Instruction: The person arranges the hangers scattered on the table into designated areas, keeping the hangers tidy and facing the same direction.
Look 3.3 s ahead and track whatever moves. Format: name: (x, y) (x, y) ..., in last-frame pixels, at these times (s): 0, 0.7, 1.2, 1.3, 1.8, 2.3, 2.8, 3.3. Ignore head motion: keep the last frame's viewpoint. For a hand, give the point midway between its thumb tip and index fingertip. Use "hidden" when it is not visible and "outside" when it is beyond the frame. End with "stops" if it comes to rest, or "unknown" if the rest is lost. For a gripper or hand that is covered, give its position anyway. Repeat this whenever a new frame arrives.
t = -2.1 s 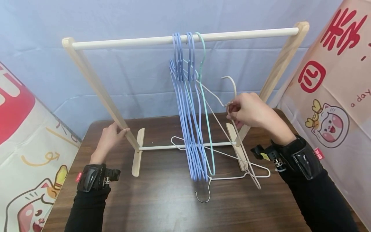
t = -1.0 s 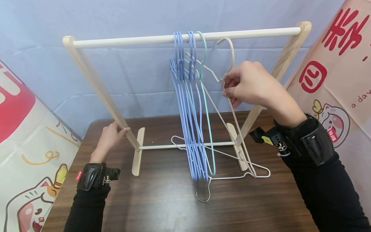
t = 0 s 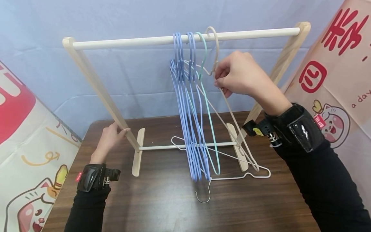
beige plastic hanger: (220, 100) (213, 105) (210, 106) (208, 106) (206, 107) (208, 108) stops
right hand: (219, 84) (211, 86) (212, 86) (213, 86) (214, 91) (216, 101) (220, 110) (225, 125)

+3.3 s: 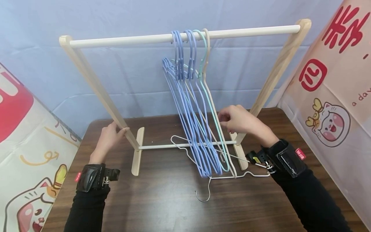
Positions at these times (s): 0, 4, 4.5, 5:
white wire hanger with metal hook: (217, 165) hidden hidden (220, 152)

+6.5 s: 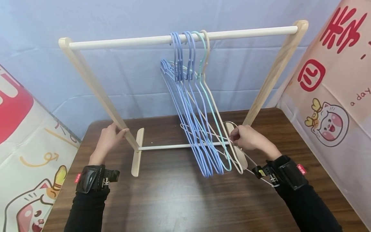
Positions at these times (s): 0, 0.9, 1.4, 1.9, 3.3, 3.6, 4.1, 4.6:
white wire hanger with metal hook: (228, 148) (231, 142) (232, 137) (232, 131) (232, 115) (231, 111) (232, 105) (230, 102)
right hand: (239, 143) (239, 134) (240, 128) (241, 121) (236, 101) (238, 97) (238, 89) (235, 85)

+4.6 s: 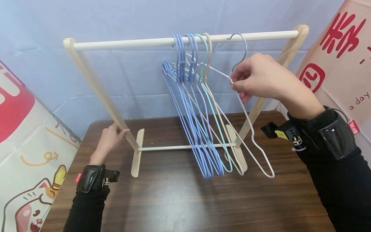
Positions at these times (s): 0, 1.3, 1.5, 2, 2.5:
white wire hanger with metal hook: (231, 104) (218, 101) (217, 103) stops
right hand: (236, 87) (222, 82) (221, 83) stops

